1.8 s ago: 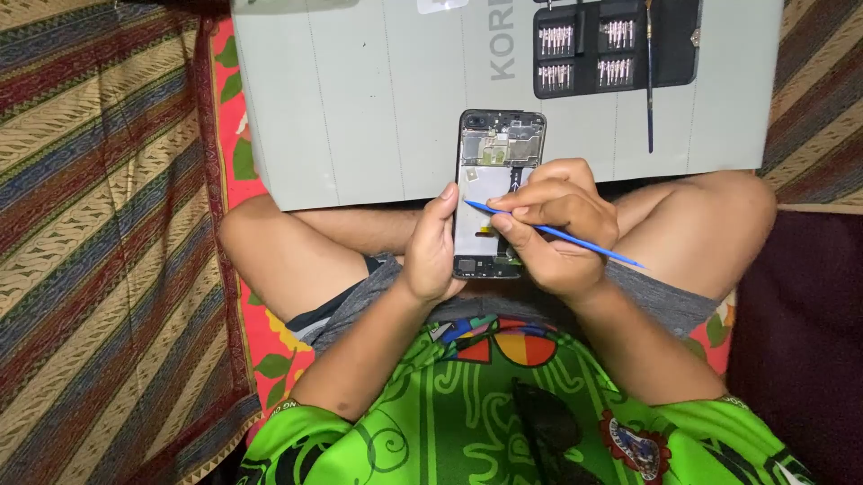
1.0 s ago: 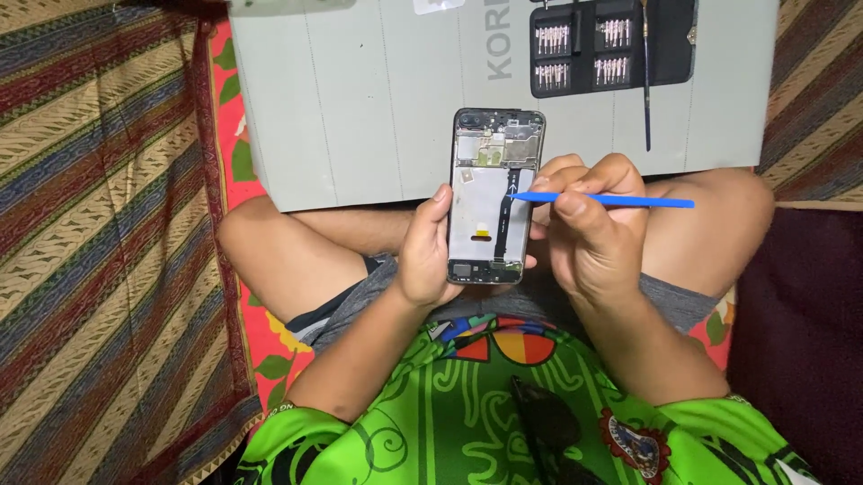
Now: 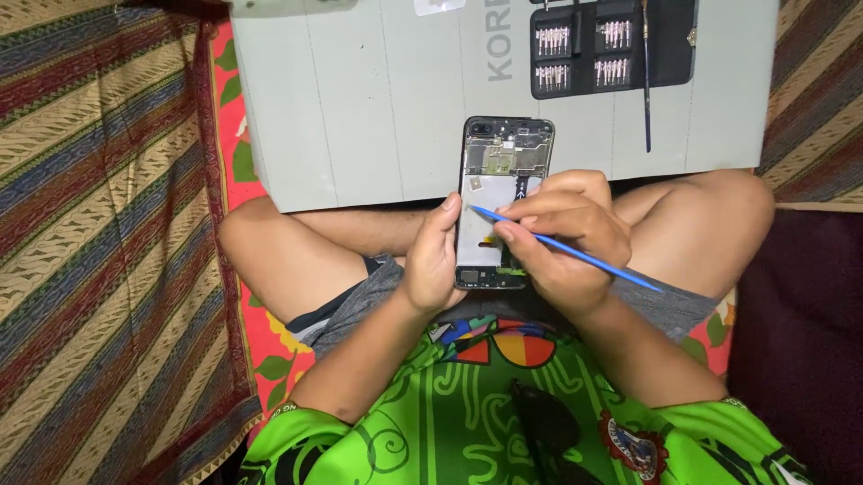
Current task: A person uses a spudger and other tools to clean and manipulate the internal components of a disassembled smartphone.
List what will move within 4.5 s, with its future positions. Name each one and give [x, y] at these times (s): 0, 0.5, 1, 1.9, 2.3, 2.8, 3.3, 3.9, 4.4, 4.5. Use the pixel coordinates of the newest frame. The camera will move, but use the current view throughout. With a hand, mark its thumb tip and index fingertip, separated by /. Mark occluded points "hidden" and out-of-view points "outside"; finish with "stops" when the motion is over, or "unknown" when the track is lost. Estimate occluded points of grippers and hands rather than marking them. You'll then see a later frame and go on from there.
disassembled smartphone: [503, 202] [500, 198] [493, 191] [470, 112] [478, 119] [474, 103] stops
blue plastic spudger: [564, 248] [556, 243] [547, 226] [502, 146] [528, 119] [518, 122] [498, 141] [492, 145] stops
left hand: [456, 191]/[505, 184] [457, 185]/[506, 177] [449, 176]/[496, 169] [446, 96]/[474, 95] [456, 105]/[467, 99] [467, 129]/[441, 85] [477, 172]/[448, 108] [480, 165]/[450, 128] stops
right hand: [492, 220]/[525, 234] [491, 212]/[517, 230] [483, 196]/[513, 216] [473, 137]/[476, 129] [494, 113]/[497, 104] [487, 112]/[491, 106] [474, 123]/[476, 120] [469, 128]/[467, 126] stops

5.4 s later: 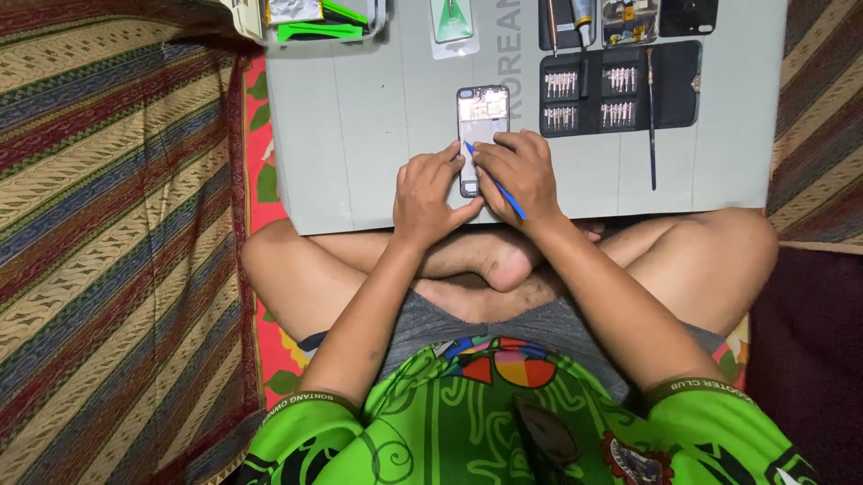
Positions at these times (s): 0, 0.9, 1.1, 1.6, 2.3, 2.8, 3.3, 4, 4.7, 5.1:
disassembled smartphone: [484, 141] [484, 142] [484, 141] [484, 141] [484, 140] [484, 141] [490, 140] [488, 170] stops
blue plastic spudger: [495, 181] [496, 179] [496, 180] [498, 177] [495, 182] [524, 165] [554, 159] [582, 175] [570, 187] [566, 193]
left hand: [486, 196]/[462, 163] [487, 196]/[462, 164] [485, 196]/[462, 163] [488, 196]/[462, 162] [485, 196]/[462, 163] [492, 201]/[459, 147] [470, 129]/[450, 128] [490, 163]/[492, 147] [492, 173]/[496, 154] [492, 171]/[494, 154]
right hand: [478, 165]/[473, 158] [477, 164]/[474, 157] [477, 166]/[473, 159] [480, 162]/[476, 155] [474, 166]/[472, 159] [512, 147]/[502, 137] [536, 138]/[531, 128] [542, 143]/[547, 144] [537, 147]/[537, 150] [538, 149]/[535, 157]

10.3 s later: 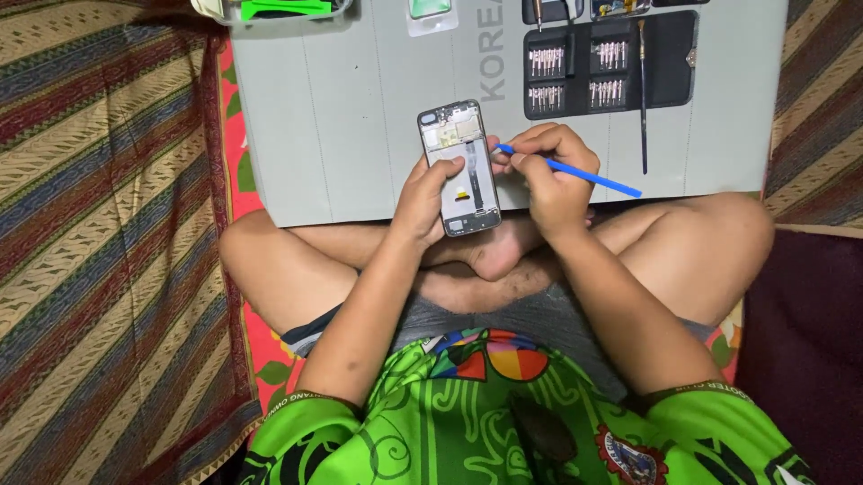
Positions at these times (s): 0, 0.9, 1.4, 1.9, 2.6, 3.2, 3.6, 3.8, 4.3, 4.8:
disassembled smartphone: [460, 168] [459, 166] [460, 167] [460, 167] [458, 167] [453, 133] stops
blue plastic spudger: [569, 170] [549, 176] [554, 157] [554, 160] [547, 163] [546, 156] [536, 152] [535, 146] [531, 150] [519, 145]
left hand: [468, 157]/[470, 138] [490, 177]/[479, 140] [479, 178]/[476, 141] [481, 177]/[477, 142] [477, 177]/[473, 140] [455, 118]/[434, 93] [465, 111]/[428, 76] [462, 110]/[424, 80] [462, 115]/[421, 80] [471, 130]/[468, 85]
right hand: [519, 152]/[520, 156] [499, 169]/[497, 170] [501, 167]/[501, 163] [500, 177]/[500, 175] [499, 183]/[502, 188] [506, 139]/[501, 130] [503, 133]/[500, 126] [505, 128]/[505, 124] [503, 128]/[502, 128] [496, 122]/[495, 119]

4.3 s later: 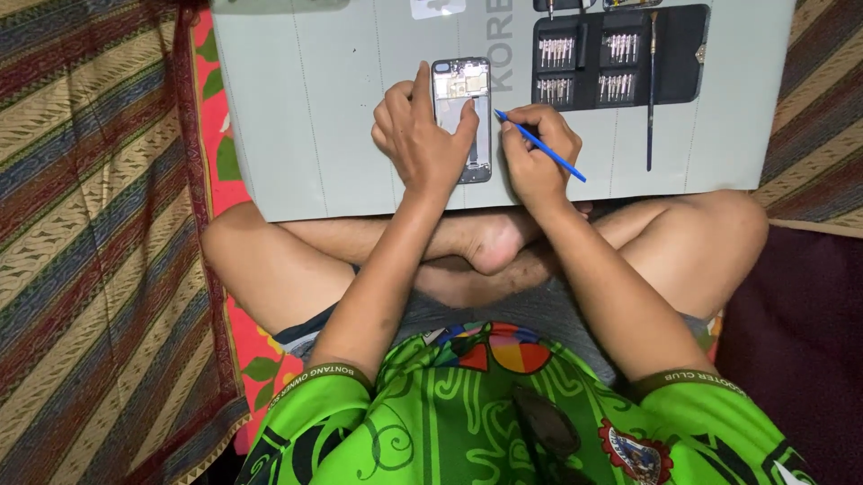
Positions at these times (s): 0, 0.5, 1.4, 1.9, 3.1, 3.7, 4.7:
blue plastic spudger: [541, 145] [529, 140] [517, 148] stops
left hand: [467, 106]/[425, 67] [477, 123]/[477, 75] stops

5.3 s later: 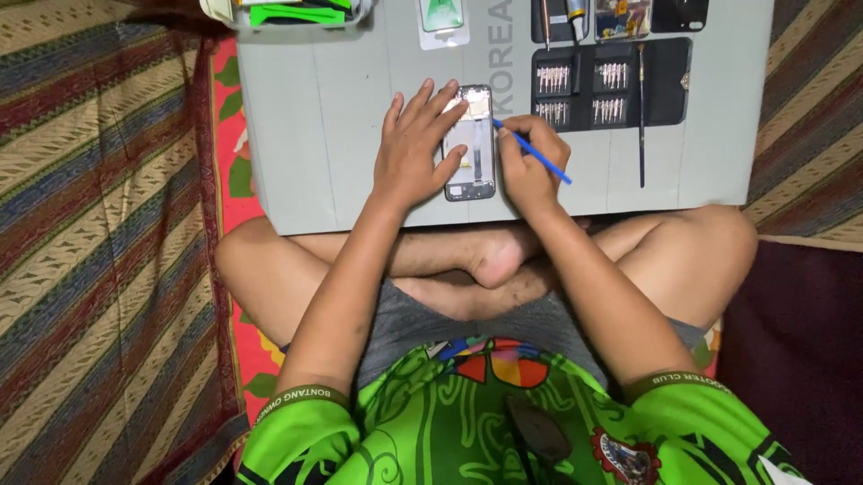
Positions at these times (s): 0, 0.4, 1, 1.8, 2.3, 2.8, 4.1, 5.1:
blue plastic spudger: [531, 151] [541, 153] [543, 164] [546, 165] [537, 172] [534, 182] [541, 161] [558, 140]
right hand: [508, 130]/[506, 131] [514, 138]/[510, 140] [516, 150]/[511, 155] [515, 158]/[513, 165] [512, 162]/[509, 167] [512, 171]/[508, 175] [511, 156]/[512, 166] [527, 163]/[527, 145]

